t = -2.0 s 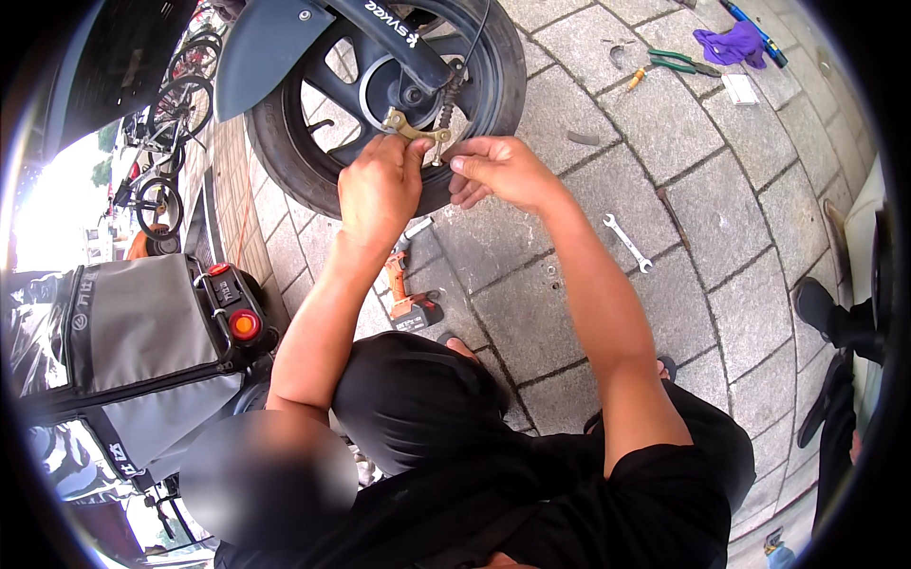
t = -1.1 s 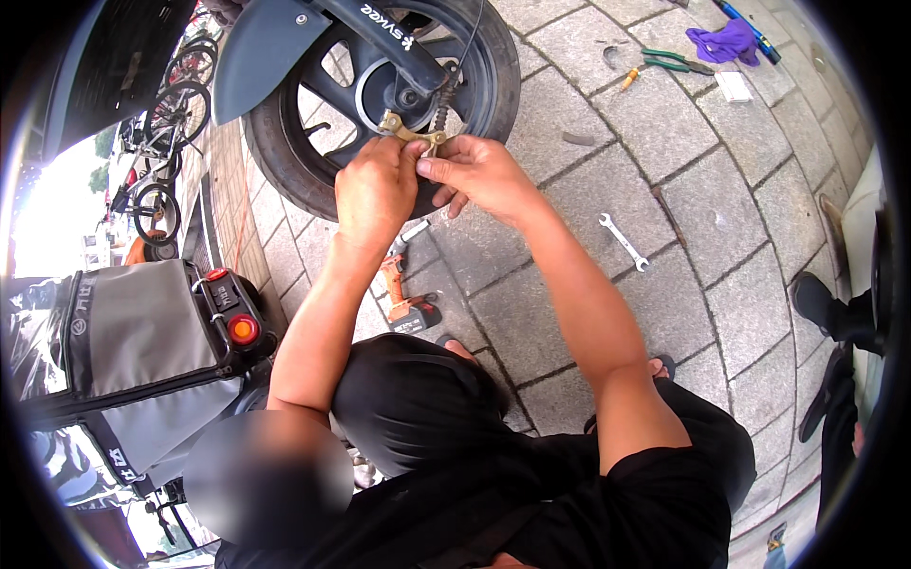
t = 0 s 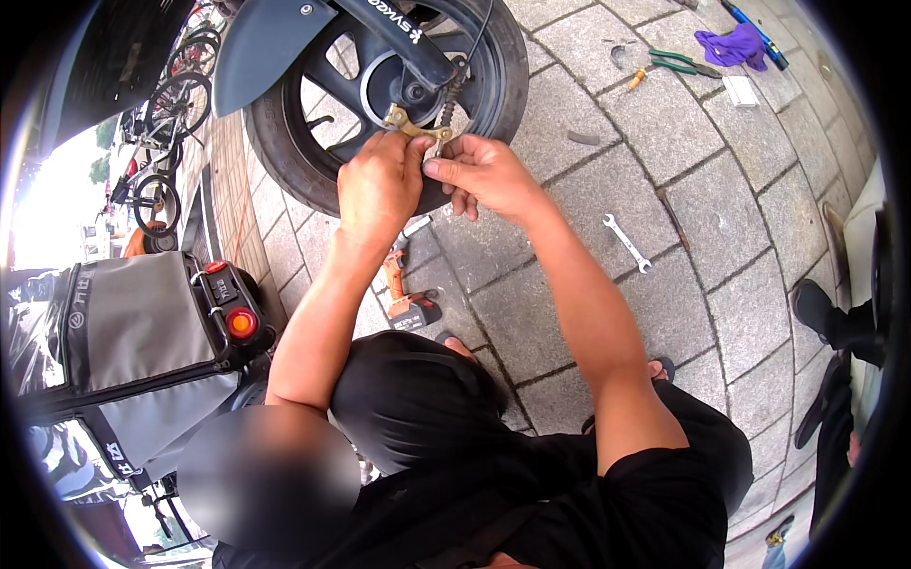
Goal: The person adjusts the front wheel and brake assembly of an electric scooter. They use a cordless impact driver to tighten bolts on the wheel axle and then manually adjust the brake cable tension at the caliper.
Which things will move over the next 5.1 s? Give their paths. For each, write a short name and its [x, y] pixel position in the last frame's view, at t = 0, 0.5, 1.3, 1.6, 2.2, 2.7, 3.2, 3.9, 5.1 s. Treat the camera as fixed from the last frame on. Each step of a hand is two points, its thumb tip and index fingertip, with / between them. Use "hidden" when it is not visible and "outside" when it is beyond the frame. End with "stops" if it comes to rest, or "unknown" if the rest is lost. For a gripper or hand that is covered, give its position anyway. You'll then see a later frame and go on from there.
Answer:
right hand: [436, 166]/[435, 167] [438, 162]/[435, 166] [447, 155]/[438, 163] [452, 152]/[450, 164] [450, 156]/[452, 163] [445, 153]/[454, 162] [446, 153]/[459, 162] [446, 153]/[470, 170] [456, 153]/[488, 171]

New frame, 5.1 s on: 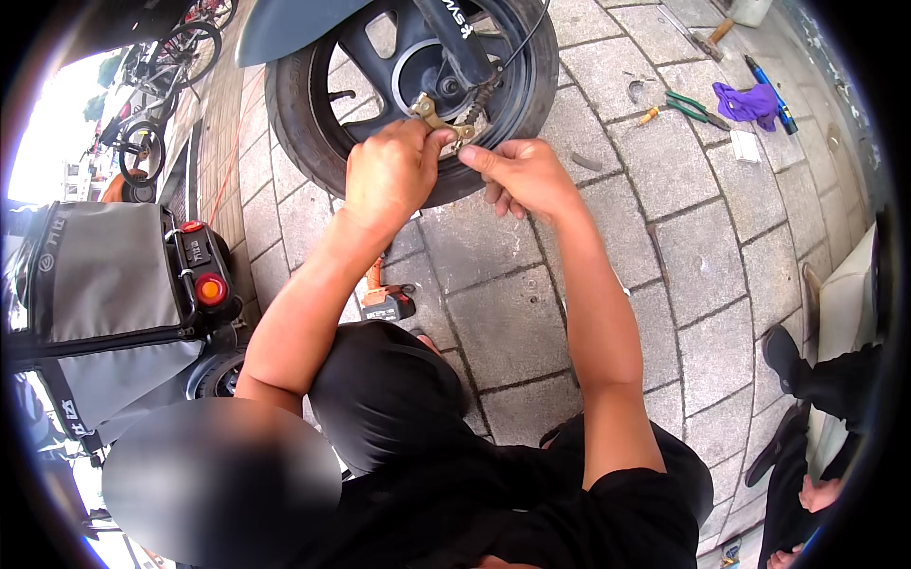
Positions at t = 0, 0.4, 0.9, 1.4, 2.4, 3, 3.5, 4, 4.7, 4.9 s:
right hand: [465, 153]/[491, 176] [459, 154]/[487, 178] [459, 151]/[483, 176] [465, 149]/[488, 175] [448, 148]/[452, 151] [455, 145]/[448, 153] [454, 144]/[449, 153] [455, 141]/[446, 152] stops

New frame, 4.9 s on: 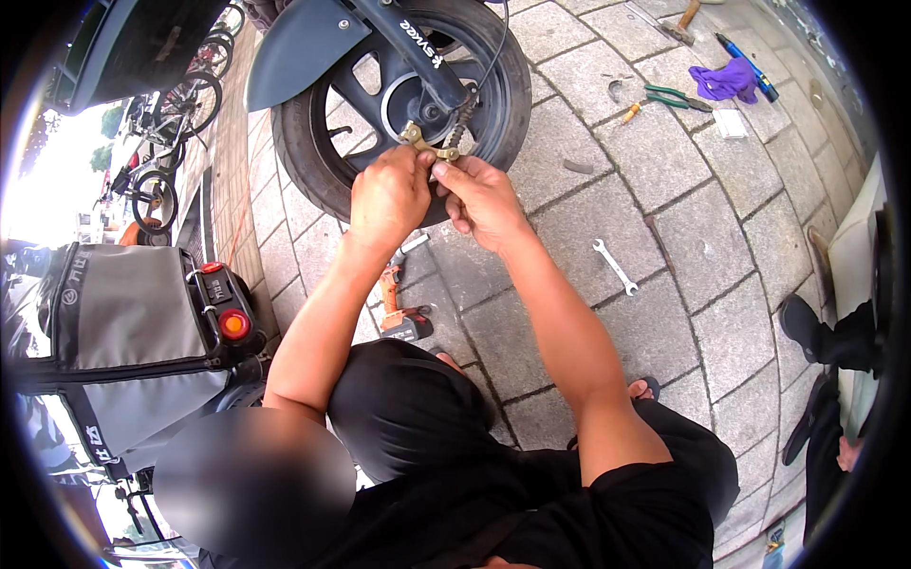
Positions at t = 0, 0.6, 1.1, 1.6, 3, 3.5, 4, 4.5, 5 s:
scooter front wheel and steering assembly: [413, 110] [413, 110] [413, 110] [413, 110] [406, 117] [392, 106] [465, 83] [503, 117] [482, 112]
small metal brake adjuster nut: [438, 166] [442, 165] [446, 168] [448, 168] [454, 157] hidden hidden hidden hidden
left hand: [427, 156]/[414, 167] [429, 156]/[417, 167] [431, 157]/[418, 168] [431, 154]/[420, 166] [280, 150]/[318, 161] [404, 123]/[378, 162] [161, 72]/[189, 76] unknown
right hand: [445, 164]/[440, 174] [445, 166]/[441, 172] [452, 165]/[445, 175] [460, 161]/[449, 173] [461, 151]/[461, 152] [405, 207]/[449, 109] [472, 172]/[514, 92] [508, 150]/[554, 91] [513, 171]/[545, 121]

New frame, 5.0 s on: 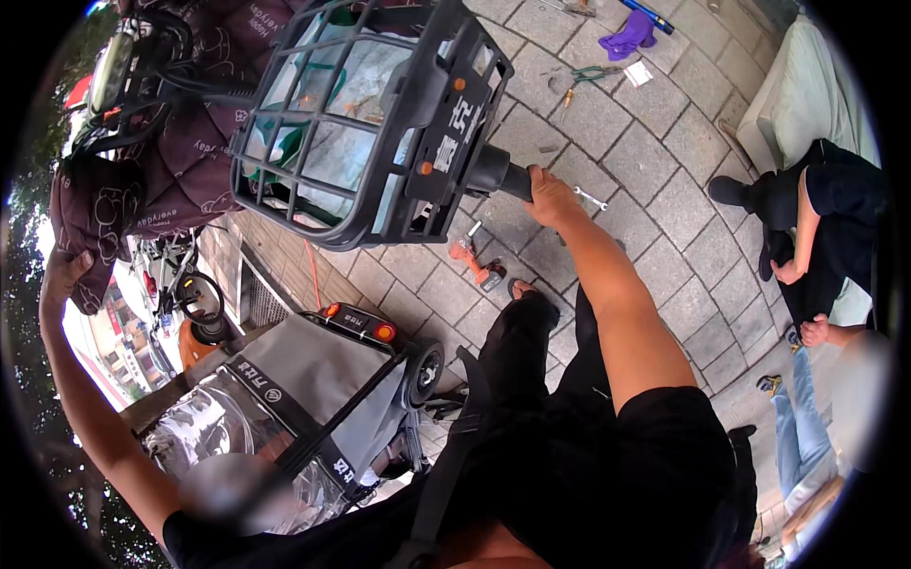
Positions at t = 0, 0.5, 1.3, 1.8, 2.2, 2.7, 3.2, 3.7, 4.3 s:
left hand: [91, 259]/[91, 235] [86, 226]/[54, 195] [79, 272]/[50, 246] [86, 234]/[55, 213] [87, 227]/[54, 210] [88, 238]/[57, 214] [87, 259]/[66, 234] [97, 275]/[86, 219] [87, 241]/[65, 214]
right hand: [529, 200]/[533, 172] [521, 198]/[528, 168] [564, 241]/[577, 217] [528, 224]/[550, 188] [509, 210]/[522, 179] [508, 217]/[522, 184] [525, 229]/[551, 194] [540, 235]/[559, 217] [501, 218]/[521, 183]

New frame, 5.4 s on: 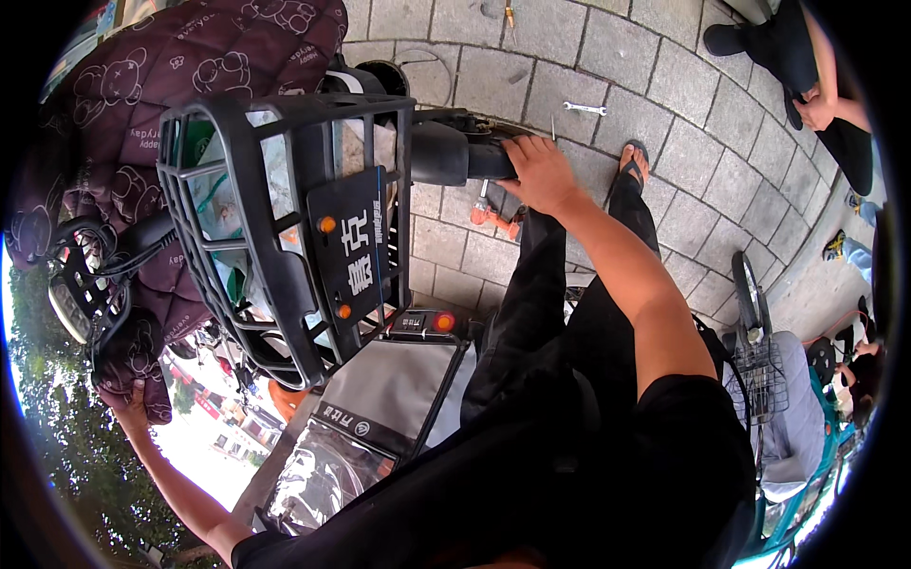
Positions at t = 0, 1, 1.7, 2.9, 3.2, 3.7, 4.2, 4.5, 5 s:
scooter front wheel and steering assembly: [481, 154] [465, 171] [465, 165] [465, 165] [465, 165] [468, 158] [477, 142] [465, 137] [473, 147]
left hand: [134, 379]/[106, 375] [146, 376]/[142, 374] [143, 375]/[138, 376] [140, 375]/[134, 377] [141, 379]/[135, 381] [139, 383]/[131, 385] [137, 391]/[117, 380] [129, 368]/[96, 375] [133, 365]/[102, 374]
right hand: [508, 180]/[509, 142] [499, 135]/[496, 143] [502, 132]/[494, 144] [501, 135]/[496, 146] [502, 133]/[498, 143] [501, 128]/[497, 141] [494, 169]/[491, 123] [480, 161]/[479, 125] [484, 176]/[483, 138]

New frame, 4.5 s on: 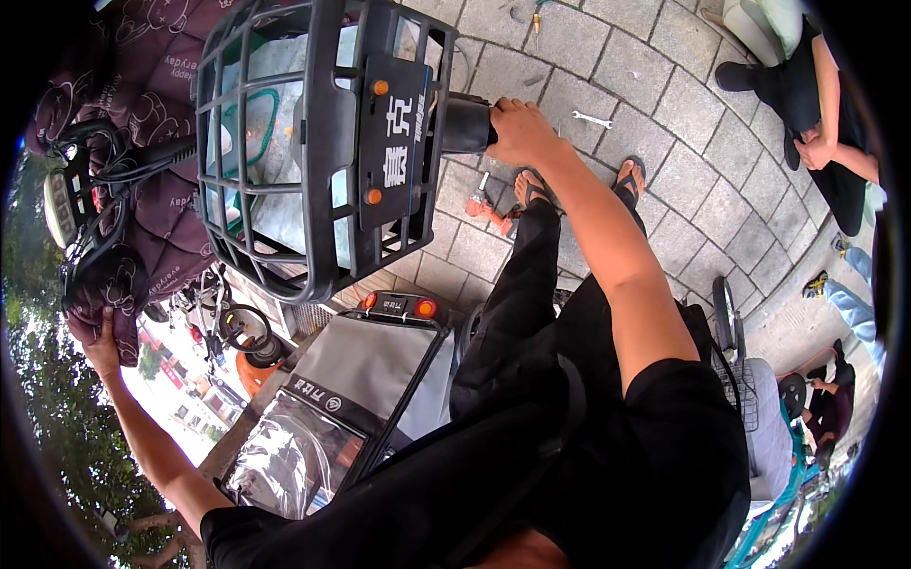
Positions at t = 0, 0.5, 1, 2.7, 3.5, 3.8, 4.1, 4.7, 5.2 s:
scooter front wheel and steering assembly: [480, 127] [485, 137] [500, 147] [475, 157] stops
left hand: [105, 308]/[69, 311] [108, 306]/[76, 311] [123, 322]/[108, 313] [116, 330]/[110, 330] stops
right hand: [492, 149]/[496, 116] [494, 164]/[498, 129] [569, 198]/[581, 178] [510, 136]/[502, 140] stops

